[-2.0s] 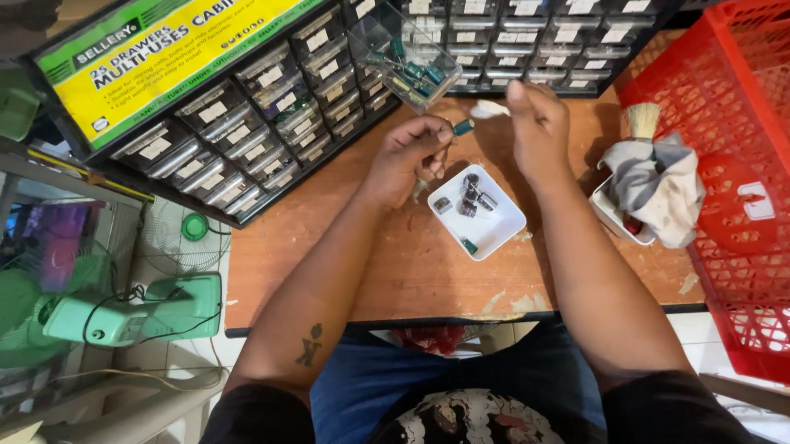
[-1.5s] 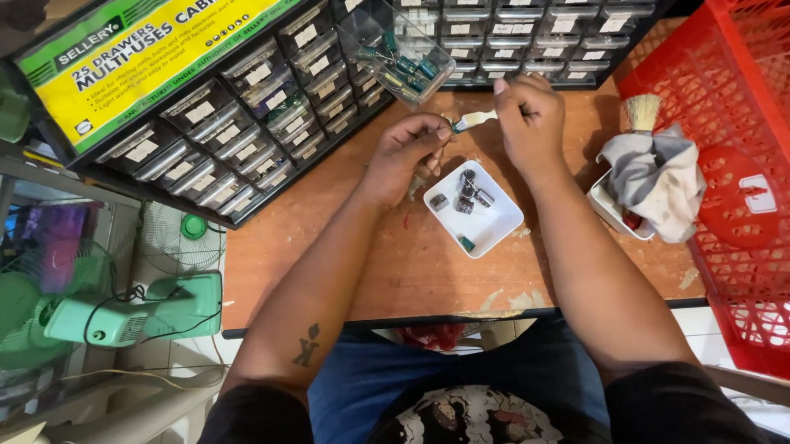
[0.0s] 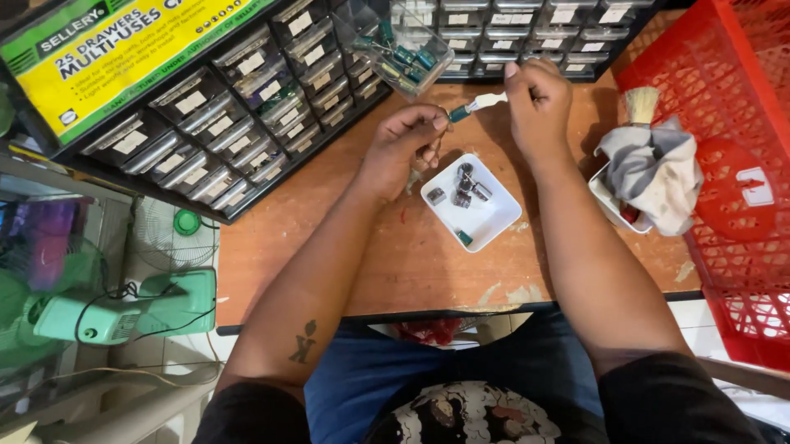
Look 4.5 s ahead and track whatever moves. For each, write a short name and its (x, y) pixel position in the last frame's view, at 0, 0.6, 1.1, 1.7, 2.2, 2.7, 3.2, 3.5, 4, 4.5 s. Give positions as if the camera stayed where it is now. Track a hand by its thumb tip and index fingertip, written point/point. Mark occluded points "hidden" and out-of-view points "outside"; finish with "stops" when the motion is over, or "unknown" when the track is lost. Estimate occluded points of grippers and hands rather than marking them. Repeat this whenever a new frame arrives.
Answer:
white toothbrush: (497, 97) (497, 103) (501, 99) (500, 100) (498, 99) (492, 103) (485, 108) (484, 109) (491, 102) (492, 101)
right hand: (507, 67)/(516, 105) (505, 72)/(516, 107) (511, 67)/(526, 105) (508, 67)/(525, 105) (508, 66)/(526, 105) (502, 70)/(518, 107) (492, 75)/(504, 113) (492, 75)/(508, 113) (501, 71)/(513, 110) (501, 70)/(516, 110)

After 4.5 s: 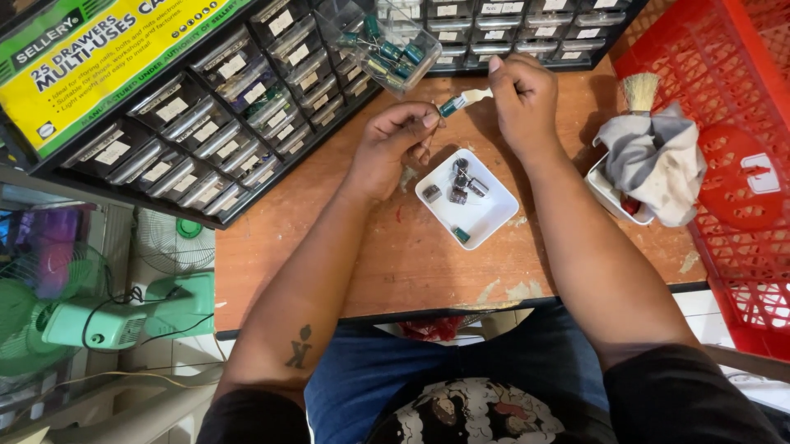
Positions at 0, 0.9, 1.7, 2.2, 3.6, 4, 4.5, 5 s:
right hand: (492, 62)/(509, 102) (494, 61)/(510, 102) (499, 57)/(513, 98) (490, 66)/(498, 101) (495, 61)/(495, 93) stops

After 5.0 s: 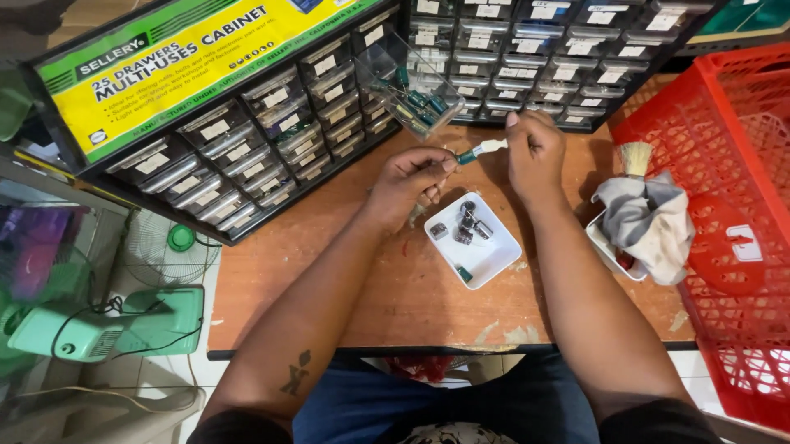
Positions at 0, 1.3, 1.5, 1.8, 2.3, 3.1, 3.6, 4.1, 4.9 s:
white toothbrush: (500, 144) (502, 142) (488, 159) (494, 149) (480, 150) (486, 155) (502, 144) (491, 151) (491, 144)
right hand: (511, 117)/(508, 147) (521, 116)/(529, 143) (511, 123)/(522, 146) (516, 116)/(524, 144) (498, 122)/(507, 150) (509, 121)/(520, 148) (520, 116)/(531, 143) (514, 118)/(525, 146) (510, 118)/(522, 145)

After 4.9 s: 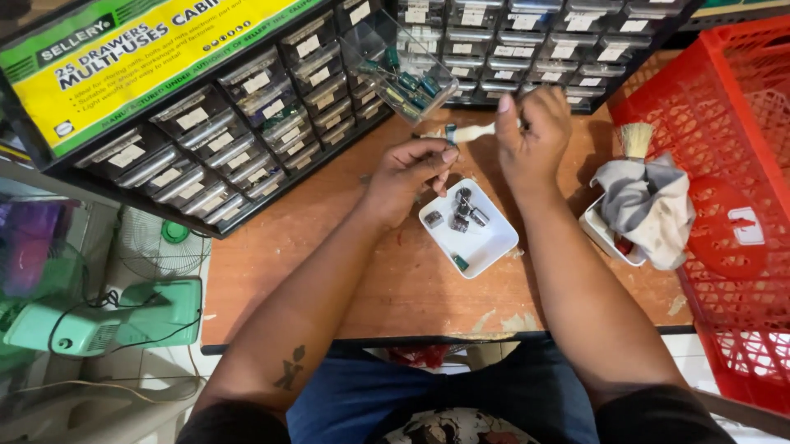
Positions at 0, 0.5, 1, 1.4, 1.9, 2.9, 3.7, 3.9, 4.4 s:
white toothbrush: (488, 130) (493, 124) (491, 126) (489, 128) (486, 129) (486, 130) (466, 146) (484, 132) (482, 134)
right hand: (507, 101)/(519, 130) (508, 98)/(520, 127) (505, 97)/(519, 127) (505, 97)/(517, 130) (501, 99)/(513, 131) (499, 99)/(515, 131) (482, 113)/(504, 136) (499, 105)/(516, 131) (496, 104)/(513, 134)

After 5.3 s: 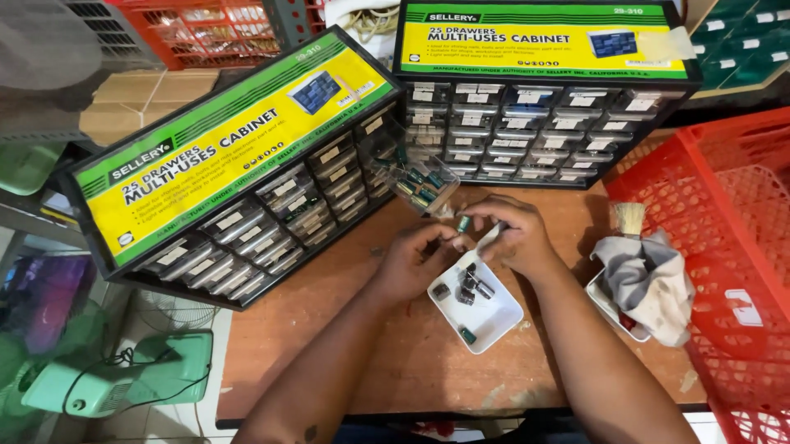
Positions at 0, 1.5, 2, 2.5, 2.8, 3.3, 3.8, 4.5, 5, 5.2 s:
white toothbrush: (492, 233) (466, 222) (465, 217) (468, 212) (472, 207) (467, 211) (483, 200) (505, 179) (496, 182) (482, 194)
green cylindrical capacitor: (463, 223) (453, 206) (446, 207) (445, 209) (444, 208) (442, 207) (442, 203) (449, 205) stops
left hand: (463, 242)/(458, 249) (437, 231)/(436, 227) (436, 229)/(430, 222) (434, 224)/(431, 221) (432, 223)/(431, 226) (434, 222)/(431, 220) (437, 218)/(431, 215) (442, 226)/(441, 220) (444, 229)/(449, 226) (443, 229)/(448, 226)
right hand: (483, 264)/(464, 216) (465, 225)/(488, 220) (464, 220)/(487, 217) (465, 216)/(490, 217) (470, 210)/(497, 210) (470, 213)/(493, 207) (481, 201)/(508, 199) (507, 181)/(515, 199) (499, 187)/(505, 213) (488, 195)/(502, 220)

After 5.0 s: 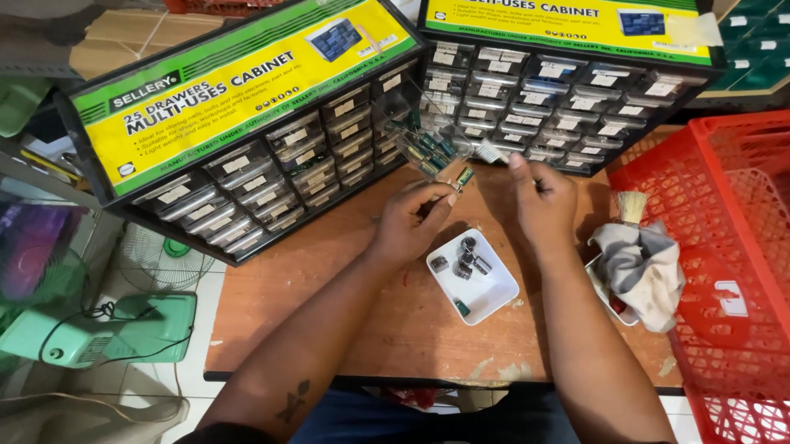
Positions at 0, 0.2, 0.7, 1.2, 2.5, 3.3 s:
white toothbrush: (505, 158) (490, 169) (489, 172) (473, 193) (601, 182) (515, 186)
green cylindrical capacitor: (463, 178) (461, 177) (458, 178) (472, 188) (540, 145) hidden
left hand: (451, 198)/(457, 195) (450, 198)/(456, 195) (451, 198)/(455, 195) (456, 208)/(459, 202) (460, 207)/(462, 200) (461, 224)/(458, 229)
right hand: (508, 163)/(510, 190) (496, 170)/(507, 197) (493, 176)/(508, 201) (479, 193)/(484, 164) (531, 153)/(545, 138) (501, 154)/(501, 154)

